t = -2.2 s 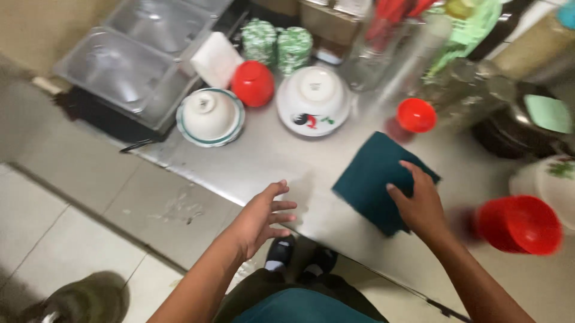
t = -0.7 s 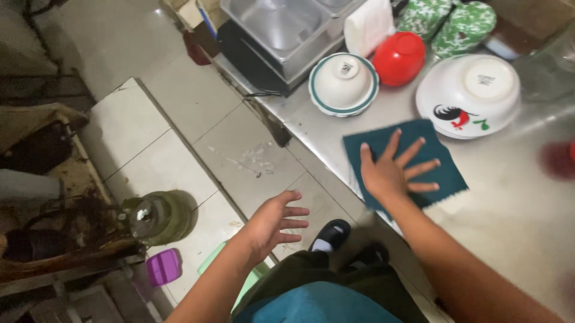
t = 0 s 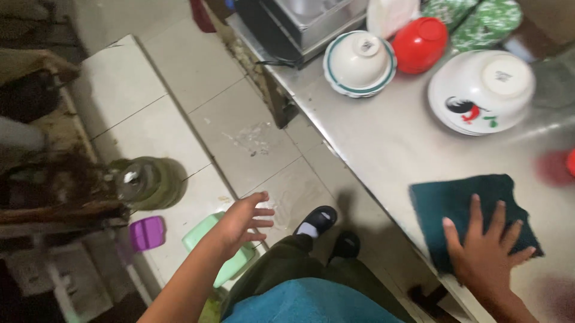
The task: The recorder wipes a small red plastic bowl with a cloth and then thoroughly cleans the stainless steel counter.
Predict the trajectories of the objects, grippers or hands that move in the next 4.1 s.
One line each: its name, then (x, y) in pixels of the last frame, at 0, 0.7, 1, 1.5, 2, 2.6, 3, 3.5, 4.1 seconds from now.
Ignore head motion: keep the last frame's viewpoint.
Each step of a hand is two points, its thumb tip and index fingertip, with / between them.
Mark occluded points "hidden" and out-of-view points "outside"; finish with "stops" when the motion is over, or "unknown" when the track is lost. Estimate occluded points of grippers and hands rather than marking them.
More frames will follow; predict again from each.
dark teal cloth: (473, 223) (374, 133) (392, 161) (401, 163) (408, 142) (485, 260) (476, 242) (514, 312) outside
left hand: (262, 195)/(267, 198) (209, 259)/(208, 263) (202, 268)/(201, 275) (207, 276)/(208, 282) (206, 258)/(205, 264) (186, 231)/(180, 236) (298, 197)/(294, 203) outside outside
right hand: (442, 221)/(471, 198) (345, 141)/(370, 111) (360, 164)/(381, 135) (365, 168)/(378, 134) (365, 148)/(377, 117) (442, 230)/(485, 220) (433, 225)/(475, 205) (464, 293)/(506, 272) (482, 313)/(503, 295)

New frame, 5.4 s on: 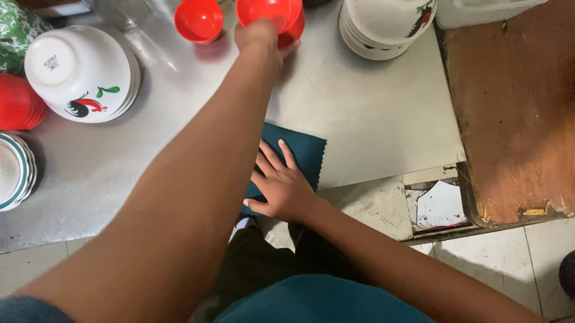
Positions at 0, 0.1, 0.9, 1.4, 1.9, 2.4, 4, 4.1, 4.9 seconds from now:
dark teal cloth: (284, 165) (284, 167) (290, 108) (388, 112) (407, 118) (382, 122) (355, 133) (318, 137) (329, 143)
tall stack of red plastic bowls: (271, 15) (272, 16) (258, 39) stops
left hand: (264, 26)/(245, 21) (261, 19)/(246, 13) (147, 116)/(130, 123) (232, 141)/(183, 124) (227, 138)/(182, 122) (170, 190)/(158, 163) (97, 300)/(87, 289) (98, 312)/(86, 301) (111, 316)/(107, 313)
right hand: (247, 203)/(239, 163) (248, 204)/(238, 163) (254, 126)/(264, 79) (352, 120)/(376, 81) (374, 121)/(399, 86) (354, 124)/(374, 88) (339, 124)/(363, 105) (280, 128)/(306, 98) (288, 151)/(318, 116)

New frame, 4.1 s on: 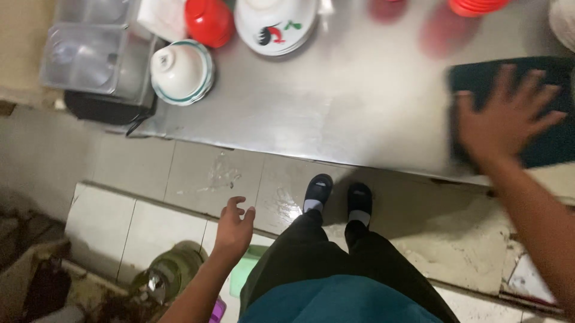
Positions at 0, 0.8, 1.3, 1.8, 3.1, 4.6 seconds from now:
dark teal cloth: (512, 113) (534, 122) (370, 143) (344, 159) hidden (244, 124)
left hand: (251, 210)/(241, 199) (254, 218)/(247, 215) (247, 217)/(243, 215) (248, 225)/(242, 222) (234, 244)/(232, 242) (235, 141)/(230, 123)
right hand: (464, 94)/(513, 65) (468, 121)/(524, 88) (360, 184)/(335, 148) (352, 139)/(348, 126) unknown

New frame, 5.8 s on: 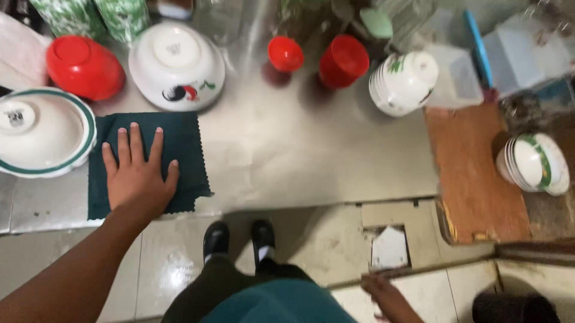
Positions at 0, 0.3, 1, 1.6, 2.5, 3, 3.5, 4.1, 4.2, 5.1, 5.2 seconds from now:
dark teal cloth: (149, 165) (176, 181) (285, 124) (337, 139) (402, 134) (366, 124) (391, 145) (412, 161) (426, 154) (355, 162) (390, 157)
left hand: (177, 166)/(159, 131) (200, 178)/(184, 144) (306, 130)/(295, 100) (352, 141)/(342, 112) (356, 183)/(355, 162) (313, 235)/(301, 218) (254, 289)/(237, 276) (238, 288)/(218, 281) (237, 293)/(217, 285) outside/(201, 312) outside
right hand: (365, 281)/(366, 281) (366, 298)/(364, 295) (417, 233)/(410, 232) (435, 233)/(427, 232) (384, 144)/(395, 113) (346, 132)/(349, 95) (366, 147)/(379, 119) (396, 167)/(399, 140) (404, 157)/(411, 132) (339, 172)/(342, 140) (367, 163)/(370, 140)

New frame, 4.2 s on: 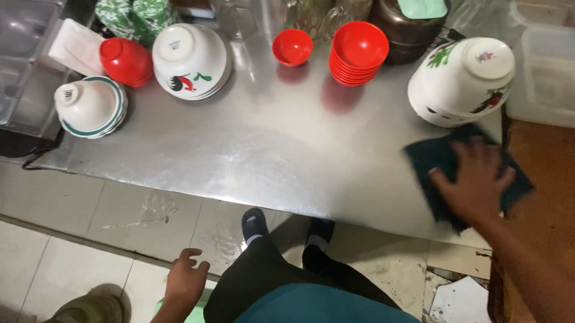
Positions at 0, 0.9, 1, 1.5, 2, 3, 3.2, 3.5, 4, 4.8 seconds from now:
dark teal cloth: (467, 178) (327, 171) (389, 173) (225, 155) (282, 175) (122, 153) (146, 143) (148, 139) (124, 158) (162, 163)
left hand: (205, 265)/(196, 253) (178, 283)/(172, 268) (166, 285)/(161, 273) (109, 263)/(110, 259) (104, 277)/(107, 277) (120, 161)/(117, 142) (164, 154)/(150, 122) (163, 144)/(157, 119) (151, 166)/(142, 131) (188, 178)/(180, 137)
right hand: (429, 176)/(452, 143) (307, 179)/(316, 143) (356, 175)/(369, 147) (207, 167)/(208, 129) (260, 167)/(289, 154) (147, 138)/(174, 116) (257, 189)/(282, 170) (347, 249)/(376, 243) (299, 236)/(325, 223) (315, 256)/(338, 244)

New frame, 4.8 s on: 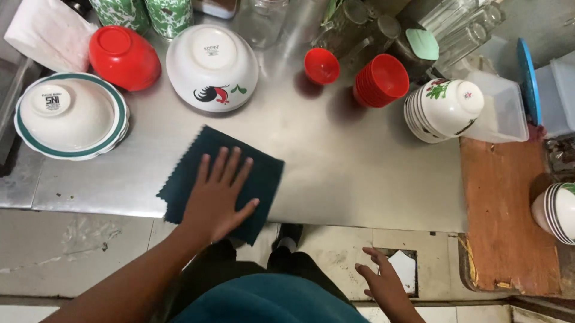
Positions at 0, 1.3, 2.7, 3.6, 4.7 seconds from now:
dark teal cloth: (221, 185) (305, 102) (374, 159) (387, 130) (417, 182)
left hand: (252, 201)/(243, 157) (165, 191)/(159, 174) (252, 168)/(255, 152) (317, 160)/(297, 108) (316, 170)/(297, 105)
right hand: (358, 263)/(366, 250) (274, 117)/(284, 95) (340, 169)/(358, 136) (356, 129)/(384, 103) (388, 190)/(406, 156)

